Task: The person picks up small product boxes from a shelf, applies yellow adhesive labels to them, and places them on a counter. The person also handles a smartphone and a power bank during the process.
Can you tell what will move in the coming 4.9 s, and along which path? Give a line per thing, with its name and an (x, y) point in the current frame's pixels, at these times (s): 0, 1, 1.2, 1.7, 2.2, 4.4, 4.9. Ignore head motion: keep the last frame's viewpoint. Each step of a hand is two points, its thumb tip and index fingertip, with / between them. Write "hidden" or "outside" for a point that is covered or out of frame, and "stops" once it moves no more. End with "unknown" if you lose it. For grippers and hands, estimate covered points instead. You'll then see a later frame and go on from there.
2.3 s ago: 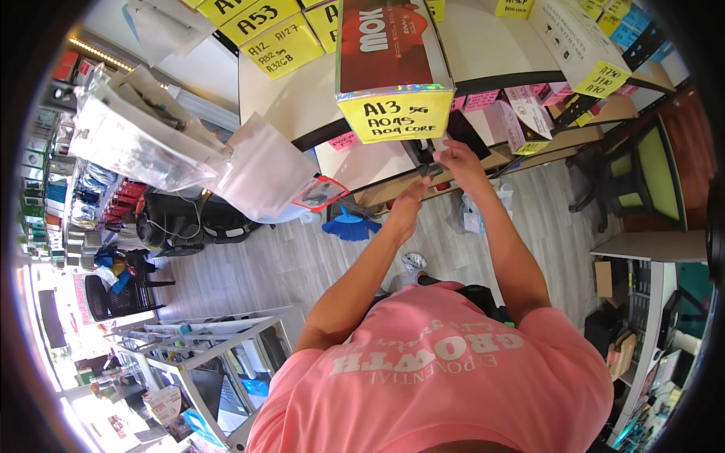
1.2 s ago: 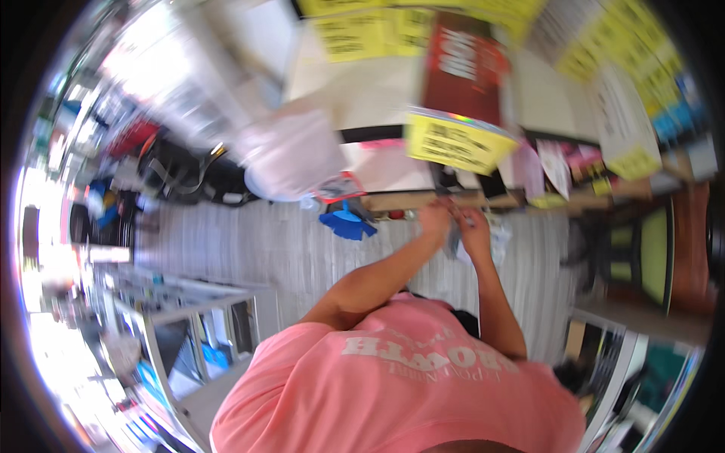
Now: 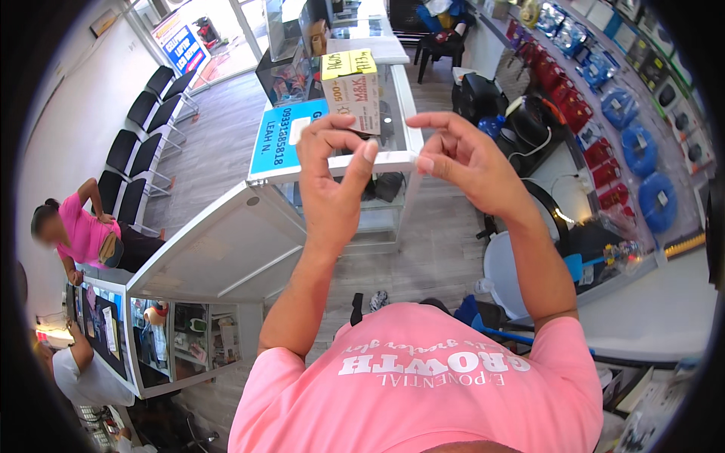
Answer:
strip of clear tape: (391, 131) (352, 61) (349, 60) (345, 63) (346, 75) stops
left hand: (375, 149)/(361, 149) (337, 56)/(328, 57) (334, 54)/(326, 56) (322, 60)/(320, 70) (328, 78)/(320, 89) stops
right hand: (421, 162)/(411, 122) (382, 81)/(374, 72) (378, 67)/(366, 72) (366, 61)/(371, 71) (364, 70)/(380, 78) (366, 82)/(379, 80) (366, 78)/(382, 78)

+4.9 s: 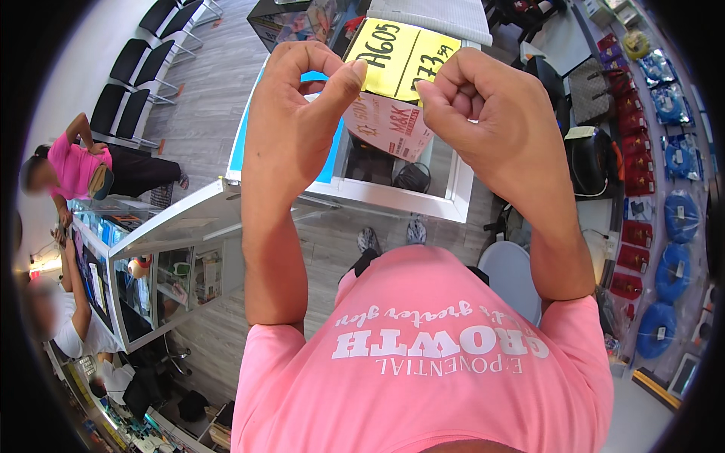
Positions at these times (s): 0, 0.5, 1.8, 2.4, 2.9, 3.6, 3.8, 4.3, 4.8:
small box with yellow A605 / A73 label: (397, 93) (397, 93) (398, 86) (412, 89) (415, 85) (417, 77) (411, 80) stops
left hand: (360, 67)/(341, 82) (360, 79)/(342, 85) (373, 101)/(382, 53) (389, 125)/(410, 89) (386, 131)/(411, 105) (400, 101)/(408, 99) (414, 118)/(409, 99) (399, 123)/(389, 74) (392, 118)/(397, 100)
right hand: (429, 93)/(456, 103) (430, 101)/(459, 104) (432, 131)/(415, 74) (452, 124)/(429, 74) (453, 130)/(435, 103) (459, 106)/(440, 89) (437, 109)/(437, 98) (437, 119)/(426, 90) (427, 124)/(420, 104)

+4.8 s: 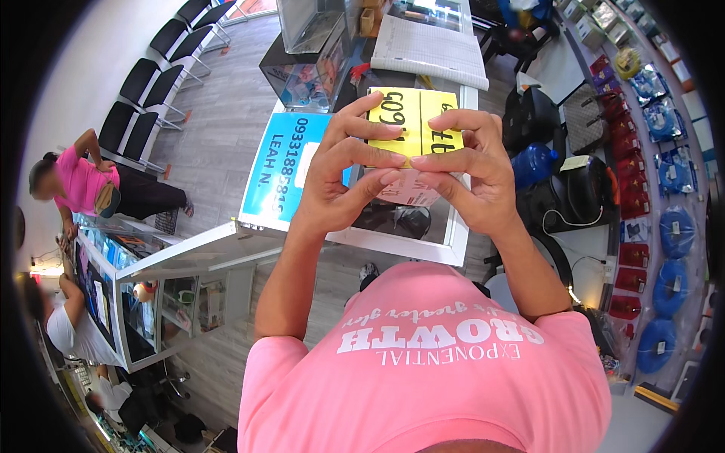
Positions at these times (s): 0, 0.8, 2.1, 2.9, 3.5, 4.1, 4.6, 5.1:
strip of clear tape: hidden hidden hidden hidden hidden outside outside (443, 434)
left hand: (396, 176)/(401, 160) (430, 202)/(328, 126) (370, 165)/(369, 135) (433, 378)/(443, 371) outside outside outside (441, 439)/(443, 435)
right hand: (427, 180)/(421, 164) (461, 134)/(445, 107) (411, 183)/(455, 107) (443, 395)/(449, 391) outside outside outside (437, 439)/(441, 429)

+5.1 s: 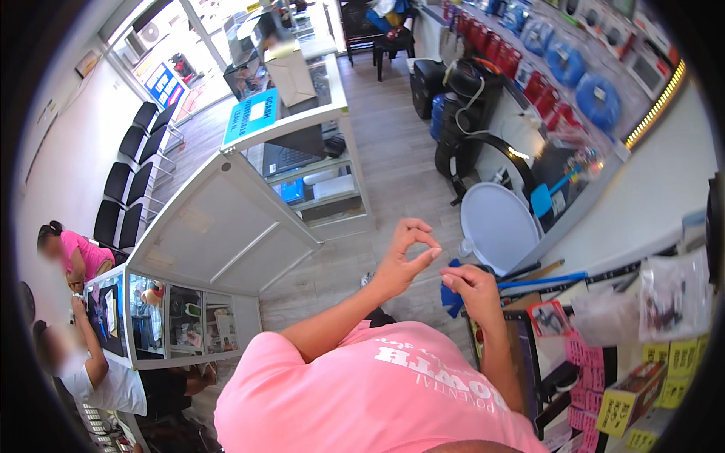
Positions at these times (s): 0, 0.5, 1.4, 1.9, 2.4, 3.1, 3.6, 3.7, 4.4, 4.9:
strip of clear tape: (442, 260) (315, 91) (288, 57) (281, 57) (281, 63) (283, 64) (285, 66) (286, 67) hidden hidden
left hand: (437, 256)/(434, 248) (303, 105)/(294, 104) (275, 55)/(269, 59) (267, 59)/(261, 70) (267, 67)/(260, 77) (269, 70)/(262, 75) (272, 73)/(265, 76) (271, 73)/(266, 75) (279, 81)/(278, 69) (278, 69)/(279, 69)
right hand: (446, 281)/(444, 269) (341, 107)/(332, 81) (305, 58)/(308, 62) (294, 48)/(305, 61) (295, 54)/(309, 64) (299, 56)/(316, 57) (298, 58)/(322, 57) (301, 59)/(325, 57) (298, 72)/(282, 62) (296, 60)/(286, 60)

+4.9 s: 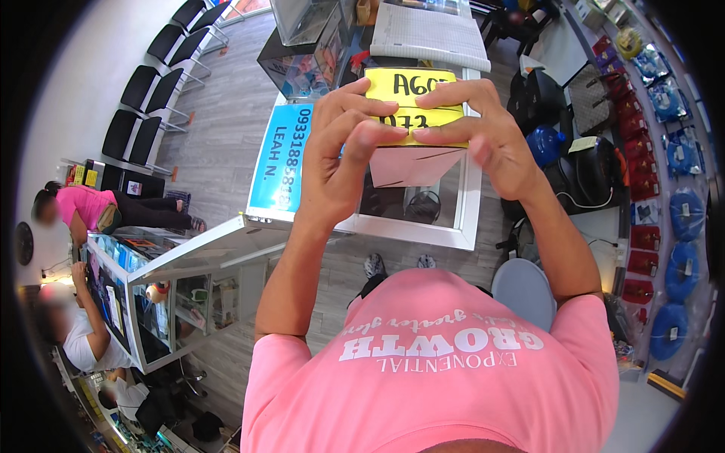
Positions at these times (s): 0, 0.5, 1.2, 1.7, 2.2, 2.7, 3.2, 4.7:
small box with yellow A605 / A73 label: (412, 125) (412, 126) (409, 126) (411, 125) (409, 120) (389, 135) (393, 142) (393, 142)
left hand: (397, 141)/(398, 133) (408, 159)/(397, 138) (377, 146)/(386, 127) (384, 149)/(373, 127) (380, 119)/(356, 74) (418, 181)/(336, 72) (401, 178)/(372, 127) (423, 349)/(440, 335)
right hand: (449, 147)/(425, 135) (430, 157)/(432, 138) (437, 153)/(433, 134) (445, 152)/(455, 134) (467, 112)/(454, 66) (424, 179)/(438, 133) (435, 163)/(441, 106) (475, 348)/(473, 336)

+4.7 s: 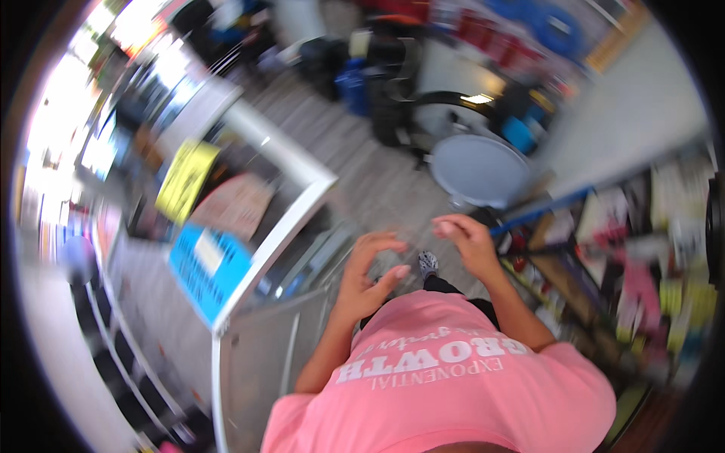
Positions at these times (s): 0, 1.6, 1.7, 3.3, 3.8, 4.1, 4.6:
strip of clear tape: hidden (601, 310) (600, 312) (270, 225) (199, 194) stops
left hand: (401, 271)/(397, 248) (606, 294)/(599, 296) (606, 294)/(599, 296) (245, 285)/(241, 294) (163, 245)/(168, 246) (168, 243)/(177, 238) (167, 240)/(183, 244)
right hand: (445, 225)/(437, 223) (598, 322)/(593, 326) (597, 324)/(592, 328) (350, 183)/(318, 178) (225, 145)/(242, 136) (212, 148)/(238, 130) (215, 149)/(235, 143)

